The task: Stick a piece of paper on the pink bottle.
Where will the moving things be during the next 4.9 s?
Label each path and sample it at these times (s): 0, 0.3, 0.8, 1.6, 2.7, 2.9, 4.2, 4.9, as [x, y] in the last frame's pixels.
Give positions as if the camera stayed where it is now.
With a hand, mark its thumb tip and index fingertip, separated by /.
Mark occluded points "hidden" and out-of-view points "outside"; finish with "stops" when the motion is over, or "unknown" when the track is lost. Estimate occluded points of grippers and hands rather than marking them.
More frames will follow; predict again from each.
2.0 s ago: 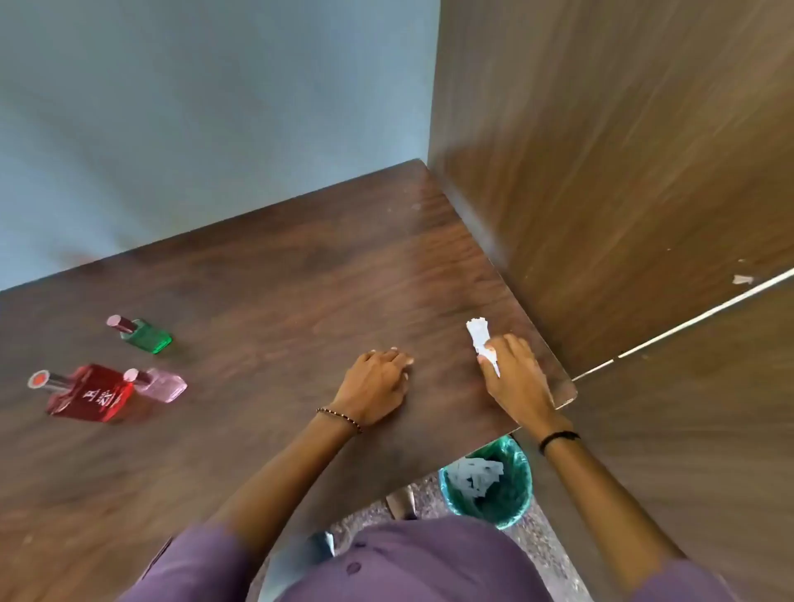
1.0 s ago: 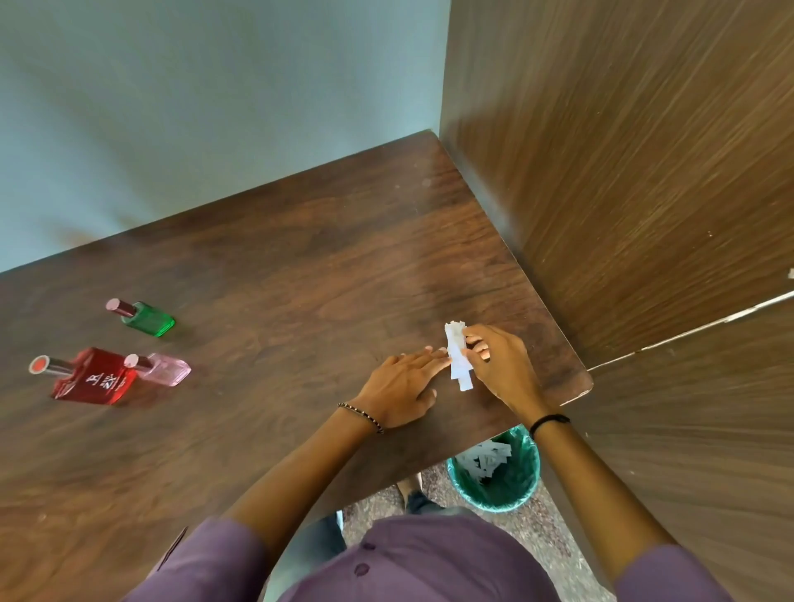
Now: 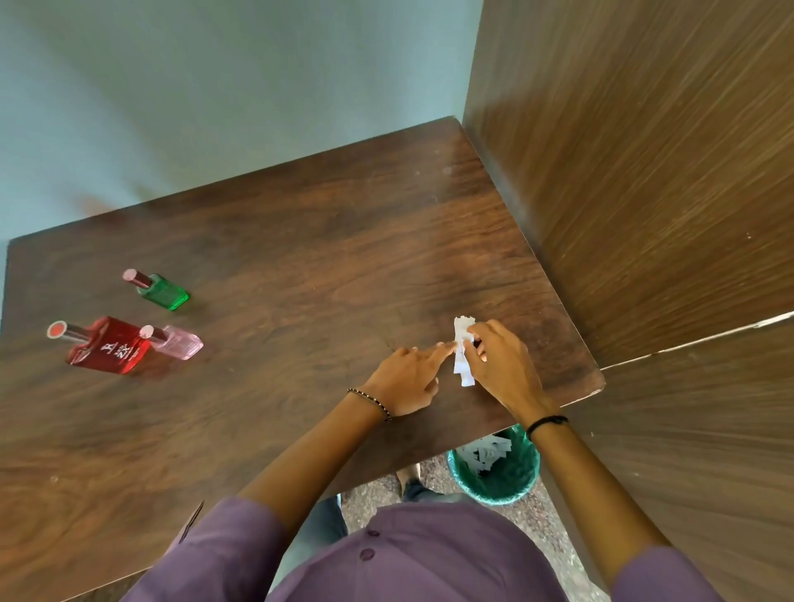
stack of white paper strips: [464, 349] [461, 344] [456, 346] [458, 346] [445, 348] stops
pink perfume bottle: [179, 343] [179, 343] [179, 343] [179, 343] [179, 343] [179, 343] [297, 363] [334, 353]
pink perfume bottle's metallic cap: [153, 334] [153, 334] [153, 334] [153, 334] [153, 334] [153, 334] [249, 340] [259, 322]
white paper strip: hidden hidden hidden [477, 328] [303, 376] [256, 382] hidden [280, 338]
left hand: [433, 376]/[454, 342] [445, 362]/[459, 337] [448, 361]/[455, 328] [445, 356]/[454, 335] [296, 361]/[309, 357] [248, 371]/[258, 366] [267, 331]/[288, 348] [270, 313]/[290, 324]
right hand: [470, 340]/[469, 333] [476, 336]/[470, 337] [464, 336]/[461, 331] [476, 330]/[475, 336] [327, 369]/[311, 365] [272, 363]/[258, 361] [265, 363]/[271, 363] [307, 342]/[291, 346]

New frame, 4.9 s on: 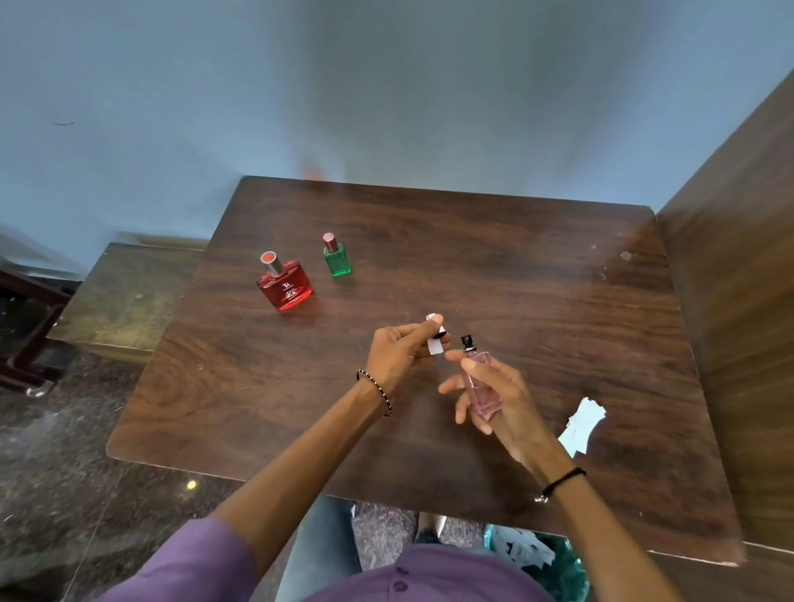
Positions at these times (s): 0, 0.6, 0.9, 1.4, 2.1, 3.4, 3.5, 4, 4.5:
pink perfume bottle: [481, 384] [463, 366] [479, 357] [485, 362] [473, 376] [491, 389] [485, 390] [473, 377] [470, 367]
pink perfume bottle's metallic cap: [437, 325] [440, 330] [445, 333] [448, 339] [451, 332] [455, 337] [456, 338] [463, 341] [461, 329]
white paper strip: [434, 345] [441, 345] [446, 349] [452, 357] [458, 353] [465, 355] [464, 354] hidden hidden
left hand: [439, 321]/[445, 337] [442, 322]/[451, 335] [449, 324]/[459, 338] [452, 329]/[459, 342] [452, 324]/[460, 338] [454, 327]/[465, 340] [455, 327]/[466, 341] [465, 333]/[476, 352] [463, 321]/[475, 337]
right hand: [465, 362]/[443, 357] [449, 366]/[453, 328] [454, 340]/[472, 320] [457, 355]/[478, 321] [453, 364]/[462, 335] [474, 369]/[479, 379] [463, 374]/[476, 380] [447, 368]/[472, 372] [463, 356]/[486, 363]

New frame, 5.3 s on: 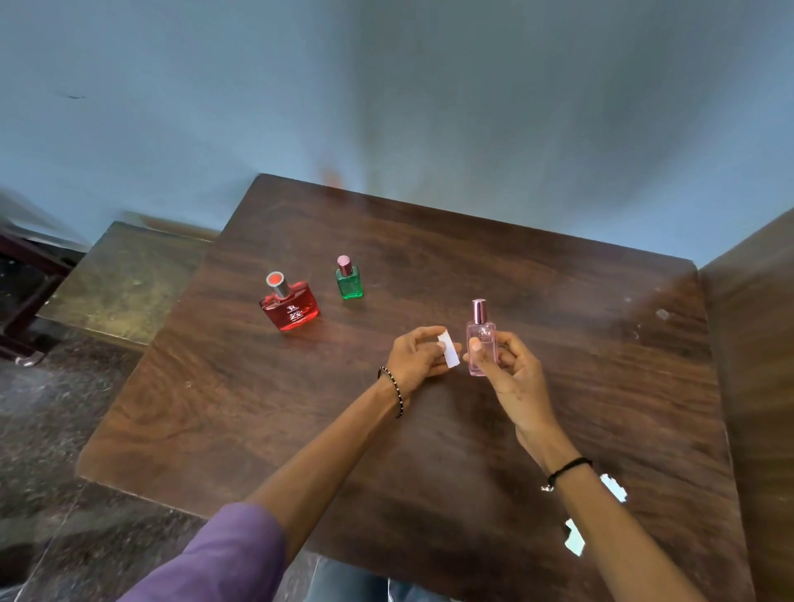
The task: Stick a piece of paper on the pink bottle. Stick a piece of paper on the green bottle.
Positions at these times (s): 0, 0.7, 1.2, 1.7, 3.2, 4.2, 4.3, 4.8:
pink perfume bottle: [481, 348] [453, 261] [456, 262] [456, 269] [460, 275] stops
pink perfume bottle's metallic cap: [479, 310] [460, 234] [462, 242] [463, 251] [466, 258] stops
white paper strip: [448, 349] [444, 294] [453, 288] [451, 294] stops
left hand: [439, 352]/[442, 338] [437, 292]/[443, 295] [454, 291]/[437, 278] [448, 296]/[435, 289] [502, 432]/[507, 432] [559, 513]/[585, 481] [559, 512]/[583, 481] [568, 507]/[600, 498]
right hand: [472, 343]/[474, 336] [451, 265]/[456, 260] [455, 270]/[462, 258] [457, 278]/[462, 264] [550, 489]/[554, 472] [598, 525]/[609, 490] [601, 518]/[606, 492] [626, 500]/[615, 506]

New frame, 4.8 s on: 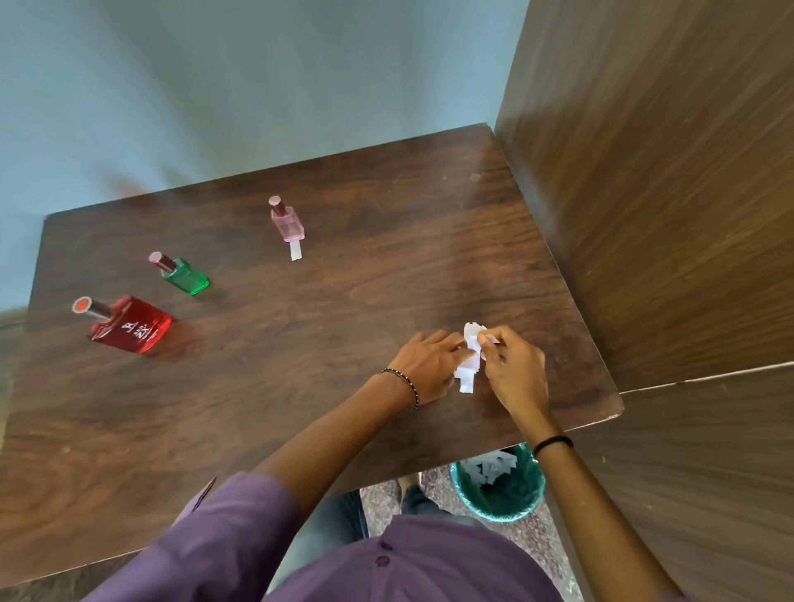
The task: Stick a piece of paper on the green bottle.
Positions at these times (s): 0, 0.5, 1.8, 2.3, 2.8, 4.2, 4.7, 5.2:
green perfume bottle: [186, 278] [186, 278] [186, 278] [186, 278] [186, 278] [353, 342] [359, 343] [367, 352]
green perfume bottle's metallic cap: [163, 262] [163, 262] [163, 262] [163, 262] [163, 262] [325, 310] [331, 311] [321, 304]
white paper strip: hidden [483, 340] [401, 333] [285, 335] [221, 333] [322, 312] [325, 299] [318, 322]
left hand: [450, 366]/[473, 347] [448, 371]/[474, 342] [409, 332]/[417, 346] [280, 325]/[291, 324] [217, 329]/[218, 326] [327, 293]/[344, 313] [338, 290]/[350, 311] [318, 286]/[336, 306]
right hand: [487, 337]/[484, 346] [486, 342]/[485, 344] [415, 353]/[414, 348] [316, 337]/[310, 331] [185, 293]/[195, 258] [325, 324]/[320, 336] [326, 326]/[336, 337] [334, 335]/[343, 348]

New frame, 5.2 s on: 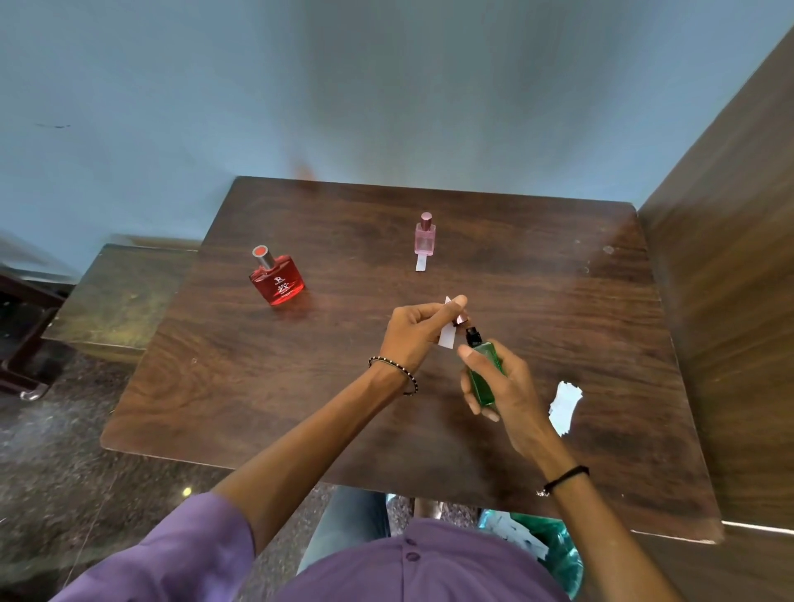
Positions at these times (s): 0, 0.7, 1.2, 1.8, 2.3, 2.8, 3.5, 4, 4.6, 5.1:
green perfume bottle: [484, 371] [488, 353] [498, 352] [497, 357] [495, 355] [505, 356] [499, 363] [503, 363] [515, 376] [508, 364]
green perfume bottle's metallic cap: [460, 314] [462, 316] [466, 316] [463, 320] [471, 319] [473, 317] [473, 317] [476, 322] [486, 325] [492, 326]
white paper strip: [448, 329] [462, 335] [468, 335] [474, 337] [479, 339] [485, 338] [480, 333] [486, 339] [495, 341] hidden
left hand: [462, 298]/[467, 321] [462, 302]/[469, 323] [467, 305]/[475, 320] [466, 304]/[471, 323] [473, 305]/[481, 322] [475, 305]/[483, 321] [474, 303]/[485, 319] [478, 307]/[489, 324] [488, 310]/[501, 327] [492, 309]/[502, 330]
right hand: [462, 345]/[462, 360] [472, 353]/[474, 317] [471, 337]/[494, 312] [478, 351]/[480, 320] [481, 346]/[484, 322] [485, 343]/[492, 327] [477, 348]/[485, 321] [478, 350]/[491, 327] [504, 352]/[508, 365] [484, 345]/[514, 337]

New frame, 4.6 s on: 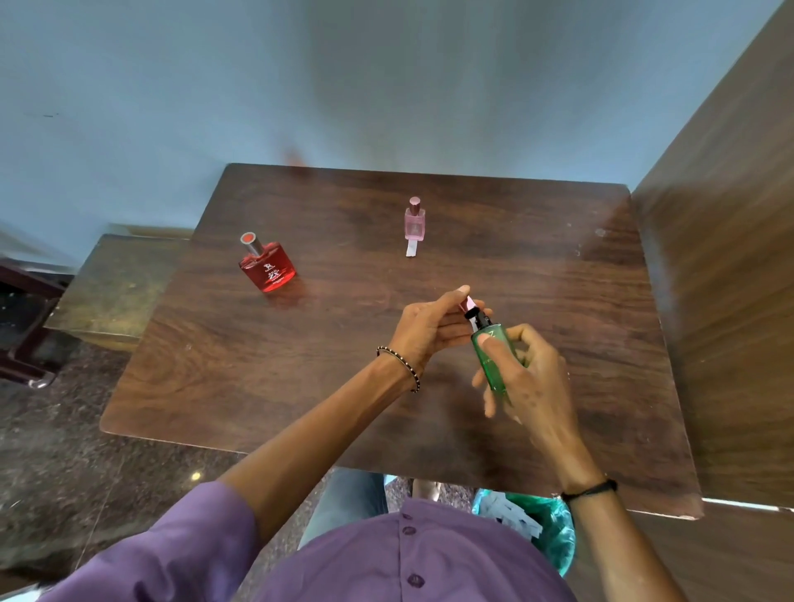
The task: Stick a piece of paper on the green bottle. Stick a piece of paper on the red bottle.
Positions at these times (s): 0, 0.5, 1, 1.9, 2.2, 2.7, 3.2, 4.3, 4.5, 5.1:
green perfume bottle: [494, 356] [488, 345] [489, 325] [476, 269] [482, 241] [473, 215] [467, 218] stops
green perfume bottle's metallic cap: [468, 307] [473, 307] [476, 290] [474, 229] [488, 205] [483, 191] [473, 198] stops
white paper strip: [475, 323] hidden hidden [450, 267] [453, 265] [468, 247] stops
left hand: [469, 292]/[483, 308] [472, 291]/[484, 312] [477, 278]/[488, 298] [441, 265]/[441, 249] [448, 263]/[448, 259] [467, 241]/[456, 238] [465, 238]/[455, 235] [460, 269]/[455, 267] [467, 300]/[466, 297] [501, 399]/[524, 377]
right hand: [482, 333]/[487, 345] [463, 326]/[494, 318] [466, 304]/[495, 304] [465, 257]/[474, 256] [472, 234]/[481, 233] [470, 216]/[474, 206] [466, 222]/[466, 207] [486, 271]/[493, 245] [483, 300]/[492, 278] [528, 419]/[548, 380]

